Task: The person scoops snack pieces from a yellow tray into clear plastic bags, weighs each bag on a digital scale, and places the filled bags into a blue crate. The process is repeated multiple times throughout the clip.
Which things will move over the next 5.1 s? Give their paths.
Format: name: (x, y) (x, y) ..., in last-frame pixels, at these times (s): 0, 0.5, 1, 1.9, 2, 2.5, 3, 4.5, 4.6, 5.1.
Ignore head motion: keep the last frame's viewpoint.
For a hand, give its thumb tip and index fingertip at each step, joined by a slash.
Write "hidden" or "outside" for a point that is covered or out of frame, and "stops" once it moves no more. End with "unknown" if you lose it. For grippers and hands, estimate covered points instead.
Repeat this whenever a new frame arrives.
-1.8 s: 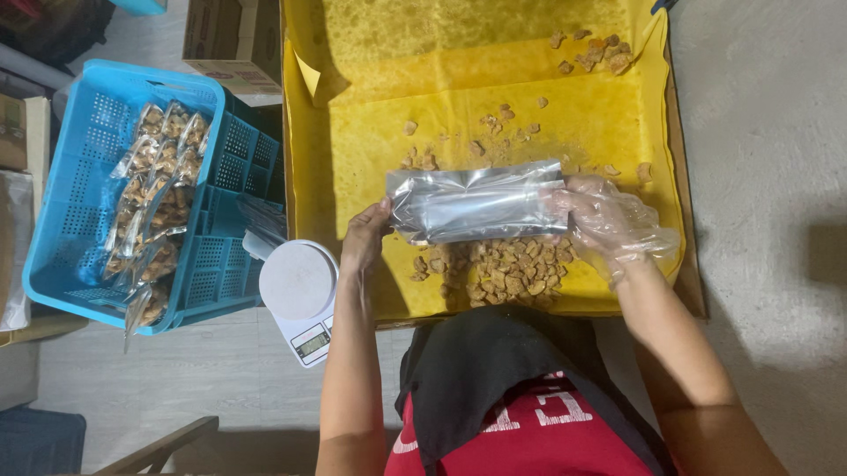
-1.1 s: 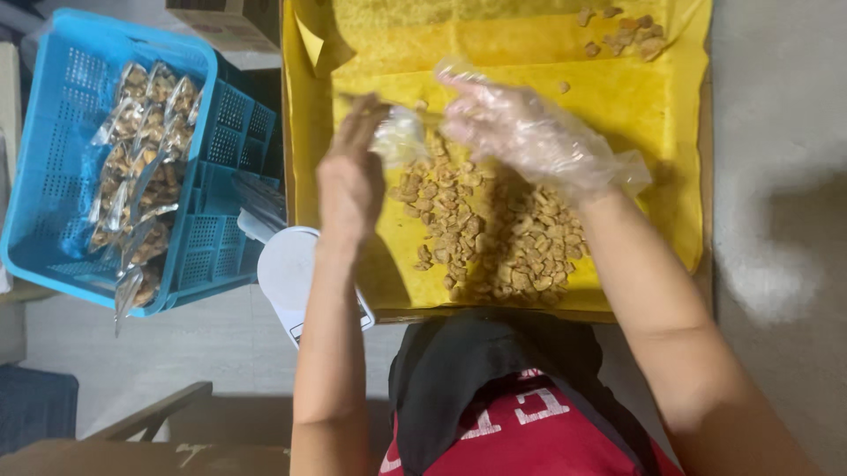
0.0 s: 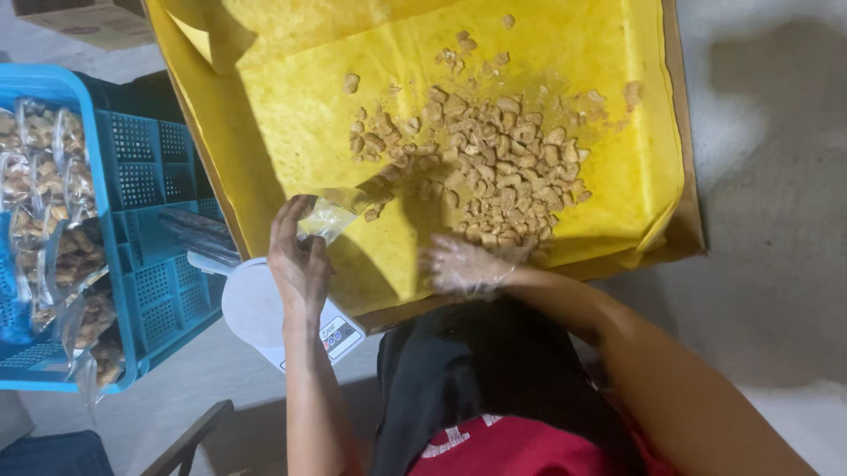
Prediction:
clear and silver plastic pouch: (330, 216) (345, 223) (372, 213) (394, 201) (420, 190) (501, 163) (494, 162) (422, 201) (440, 197) (507, 163)
golden-brown snack pieces: (492, 165) (497, 154) (489, 138) (484, 139) (504, 144) (550, 153) (519, 163) (494, 158) (541, 152) (532, 160)
left hand: (311, 241)/(303, 196) (329, 241)/(324, 194) (351, 237)/(351, 192) (385, 221)/(373, 180) (413, 216)/(401, 175) (505, 192)/(482, 134) (496, 198)/(478, 137) (408, 235)/(404, 175) (432, 229)/(430, 168) (512, 187)/(492, 133)
right hand: (445, 286)/(400, 252) (517, 216)/(495, 208) (464, 192)/(457, 136) (527, 116)/(518, 96) (543, 114)/(527, 97) (593, 116)/(579, 87) (542, 115)/(546, 88) (520, 160)/(507, 123) (582, 138)/(563, 114) (582, 123)/(568, 105)

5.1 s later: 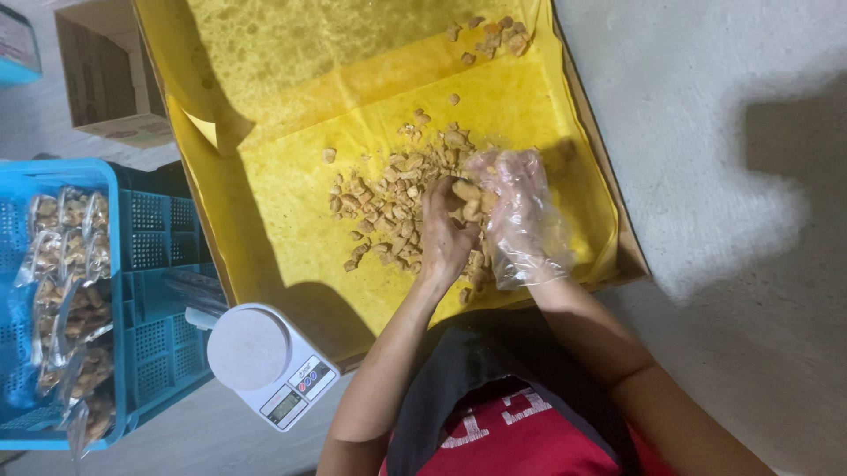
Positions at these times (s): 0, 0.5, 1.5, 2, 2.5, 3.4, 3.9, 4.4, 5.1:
clear and silver plastic pouch: (463, 206) (434, 227) (356, 255) (379, 263) (436, 234) (449, 224) (414, 235) (396, 235) (421, 230)
golden-brown snack pieces: (472, 196) (445, 186) (431, 207) (434, 211) (486, 217) (429, 185) (429, 185) (437, 198) (408, 201)
left hand: (470, 226)/(449, 183) (434, 225)/(437, 188) (345, 279)/(340, 236) (350, 295)/(357, 248) (439, 250)/(435, 209) (442, 246)/(445, 209) (402, 261)/(411, 219) (380, 261)/(383, 217) (409, 250)/(416, 210)
right hand: (507, 165)/(499, 154) (580, 153)/(552, 142) (461, 303)/(453, 277) (471, 286)/(462, 273) (502, 212)/(484, 192) (484, 185)/(481, 157) (548, 184)/(548, 178) (485, 217)/(490, 188) (459, 193)/(456, 160)

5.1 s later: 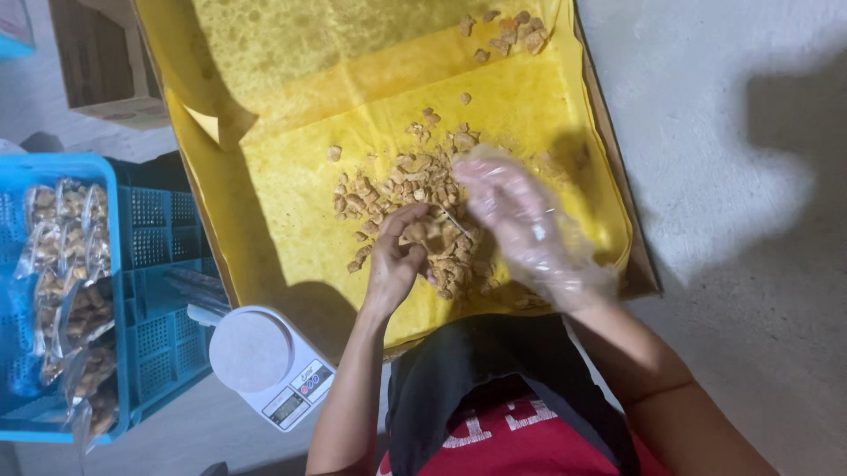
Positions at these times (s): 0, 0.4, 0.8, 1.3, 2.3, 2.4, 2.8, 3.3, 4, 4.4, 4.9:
clear and silver plastic pouch: (431, 231) (399, 255) (297, 305) (175, 390) (171, 356) (160, 345) (230, 211) (289, 200) (300, 197) (313, 269) (395, 332)
left hand: (419, 252)/(427, 211) (380, 278)/(385, 237) (266, 351)/(255, 304) (112, 455)/(83, 428) (152, 406)/(131, 389) (112, 387)/(109, 374) (83, 255)/(98, 262) (167, 239)/(182, 226) (230, 237)/(211, 224) (233, 258)/(229, 263) (314, 300)/(322, 302)
right hand: (476, 199)/(473, 164) (492, 193)/(492, 174) (522, 255)/(533, 234) (451, 261)/(464, 241) (399, 241)/(404, 211) (382, 259)/(383, 229) (328, 221)/(327, 226) (379, 210)/(369, 209) (376, 232)/(365, 223) (380, 233)/(372, 236) (333, 296)/(325, 281)

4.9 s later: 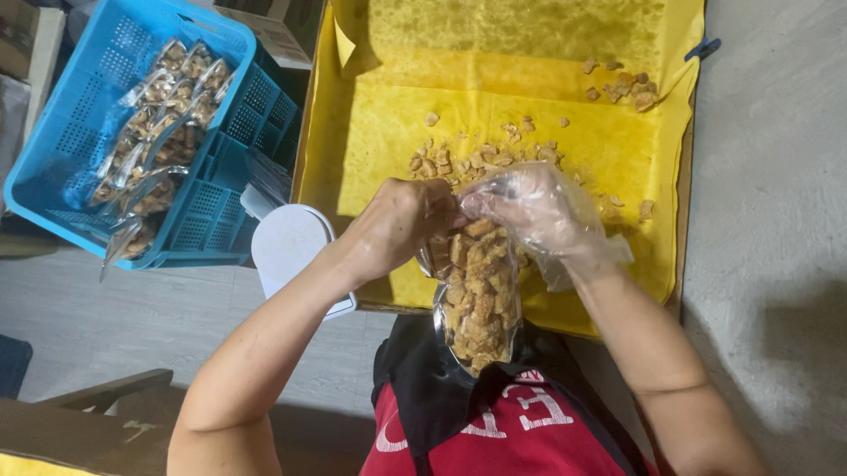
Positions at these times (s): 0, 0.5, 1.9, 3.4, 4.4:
clear and silver plastic pouch: (476, 280) (488, 273) (345, 206) (216, 93) (216, 93)
clear and silver plastic pouch: hidden hidden hidden (286, 216) (508, 179)
left hand: (445, 209)/(445, 217) (478, 197)/(485, 180) (275, 168)/(311, 150) (301, 218)/(295, 212) (481, 212)/(481, 200)
right hand: (470, 209)/(463, 197) (520, 203)/(510, 189) (459, 157)/(441, 146) (633, 238)/(628, 234) (497, 207)/(488, 195)

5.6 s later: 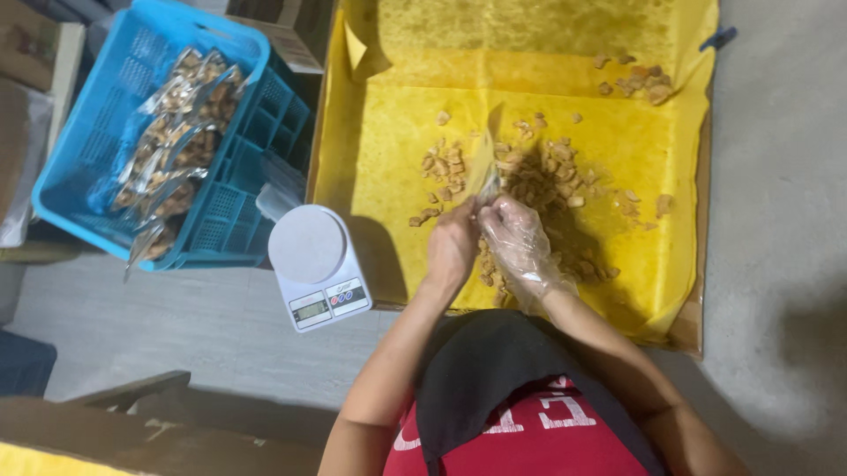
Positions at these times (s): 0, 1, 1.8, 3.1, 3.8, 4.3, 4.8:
clear and silver plastic pouch: (484, 169) (492, 188) (499, 191) (504, 201) (517, 208) (508, 203) (517, 214)
left hand: (471, 213)/(471, 196) (483, 220)/(495, 206) (478, 221)/(473, 167) (418, 187)/(428, 183) (464, 199)/(464, 194) (449, 197)/(450, 188) (433, 208)/(438, 196)
right hand: (481, 212)/(482, 218) (494, 218)/(496, 224) (510, 190)/(509, 197) (578, 215)/(570, 201) (553, 234)/(555, 226) (555, 219)/(550, 219) (580, 219)/(578, 205)

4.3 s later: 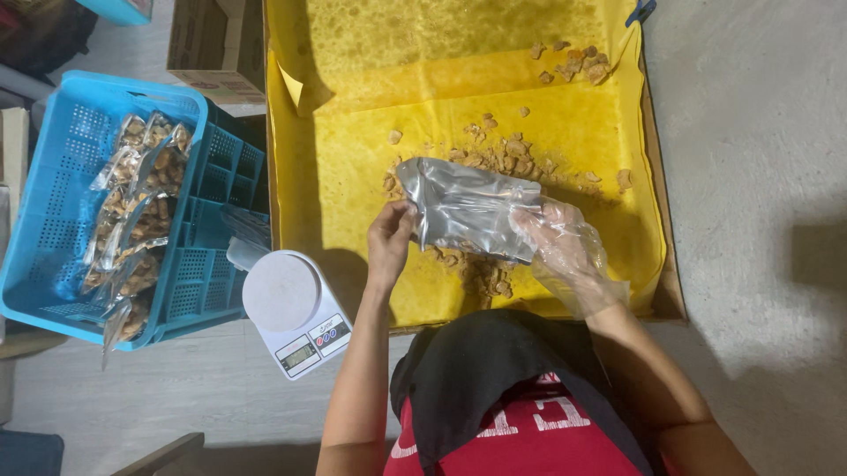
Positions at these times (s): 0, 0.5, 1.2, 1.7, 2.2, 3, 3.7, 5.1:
clear and silver plastic pouch: (470, 209) (481, 218) (491, 205) (401, 217) (387, 243) (472, 231) (442, 224) (481, 242)
golden-brown snack pieces: (496, 159) (496, 159) (496, 159) (496, 159) (496, 159) (509, 186) (496, 184) (501, 220)
left hand: (413, 213)/(413, 204) (401, 226)/(404, 214) (438, 222)/(441, 209) (380, 232)/(396, 192) (369, 261)/(369, 225) (458, 244)/(468, 207) (434, 246)/(418, 207) (482, 265)/(464, 216)
right hand: (515, 218)/(512, 218) (538, 215)/(535, 200) (506, 213)/(494, 205) (588, 185)/(584, 163) (587, 205)/(586, 200) (548, 249)/(542, 232) (492, 256)/(479, 211) (500, 207)/(498, 196)

